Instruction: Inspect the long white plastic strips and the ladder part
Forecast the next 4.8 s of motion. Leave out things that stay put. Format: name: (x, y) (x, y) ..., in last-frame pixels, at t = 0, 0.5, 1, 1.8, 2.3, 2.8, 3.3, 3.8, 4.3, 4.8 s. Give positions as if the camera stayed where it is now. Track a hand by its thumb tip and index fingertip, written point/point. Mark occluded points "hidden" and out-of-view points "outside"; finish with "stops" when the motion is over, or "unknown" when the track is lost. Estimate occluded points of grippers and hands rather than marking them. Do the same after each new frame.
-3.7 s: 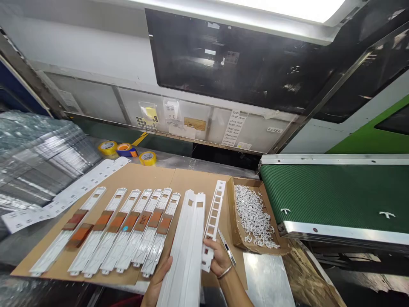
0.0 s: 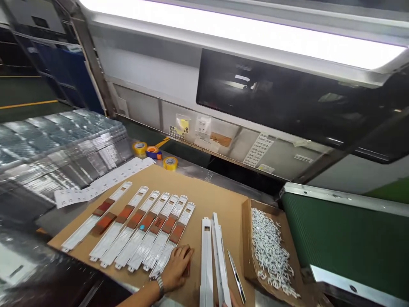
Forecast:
long white plastic strip with square hole: hidden (211, 257) (193, 254) (191, 250) (200, 247) (213, 252) (238, 269) (239, 297) (196, 277) (189, 264)
long white plastic strip with square hole: hidden hidden (206, 271) (212, 269) (226, 266) (235, 276) (261, 300) outside (220, 286) (214, 269)
left hand: (182, 279)/(194, 249) (202, 248)/(204, 241) (187, 241)/(188, 232) (187, 237)/(189, 231) (207, 246)/(199, 228) (224, 258)/(216, 234) (253, 290)/(242, 262) outside/(243, 285) (211, 276)/(201, 252) (198, 261)/(193, 239)

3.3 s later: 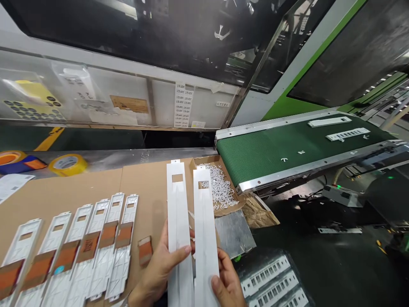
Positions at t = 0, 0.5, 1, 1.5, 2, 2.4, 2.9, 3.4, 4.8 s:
long white plastic strip with square hole: (179, 235) (183, 257) (129, 284) (118, 276) (115, 275) (114, 273) (116, 278) (116, 284) (110, 276)
long white plastic strip with square hole: (205, 239) (212, 253) (167, 259) (161, 248) (155, 250) (154, 251) (155, 254) (154, 259) (153, 250)
left hand: (192, 244)/(185, 223) (195, 257)/(188, 241) (144, 271)/(134, 250) (124, 269)/(122, 243) (121, 268)/(122, 241) (119, 272)/(121, 243) (121, 276)/(125, 246) (121, 280)/(125, 248) (113, 281)/(119, 247)
right hand: (219, 279)/(211, 249) (234, 288)/(219, 257) (187, 272)/(177, 254) (174, 258)/(170, 243) (167, 258)/(164, 245) (167, 261)/(162, 249) (167, 265)/(163, 251) (167, 268)/(164, 255) (164, 266)/(160, 250)

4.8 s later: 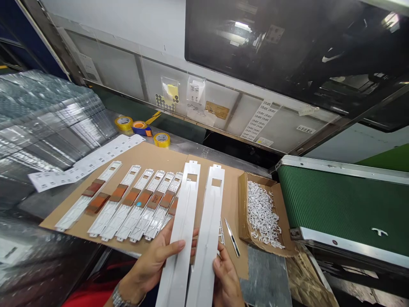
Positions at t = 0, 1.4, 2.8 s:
long white plastic strip with square hole: (182, 235) (192, 229) (194, 233)
long white plastic strip with square hole: (208, 237) (214, 235) (224, 239)
left hand: (187, 240)/(188, 217) (196, 235)/(195, 209) (197, 237)/(197, 215)
right hand: (216, 258)/(213, 242) (222, 256)/(219, 240) (232, 251)/(231, 238)

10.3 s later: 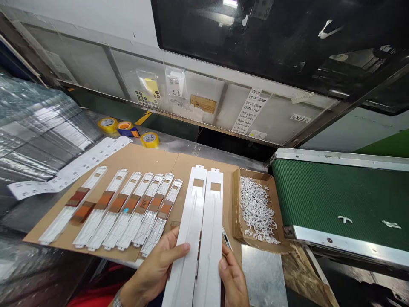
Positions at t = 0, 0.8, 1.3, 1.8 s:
long white plastic strip with square hole: (189, 238) (187, 239) (174, 239) (152, 239)
long white plastic strip with square hole: (211, 240) (208, 241) (198, 240) (182, 233)
left hand: (193, 244)/(199, 227) (190, 245)/(196, 228) (177, 246)/(185, 228) (153, 251)/(163, 230)
right hand: (224, 258)/(218, 243) (220, 256)/(215, 243) (207, 255)/(205, 242) (188, 252)/(188, 238)

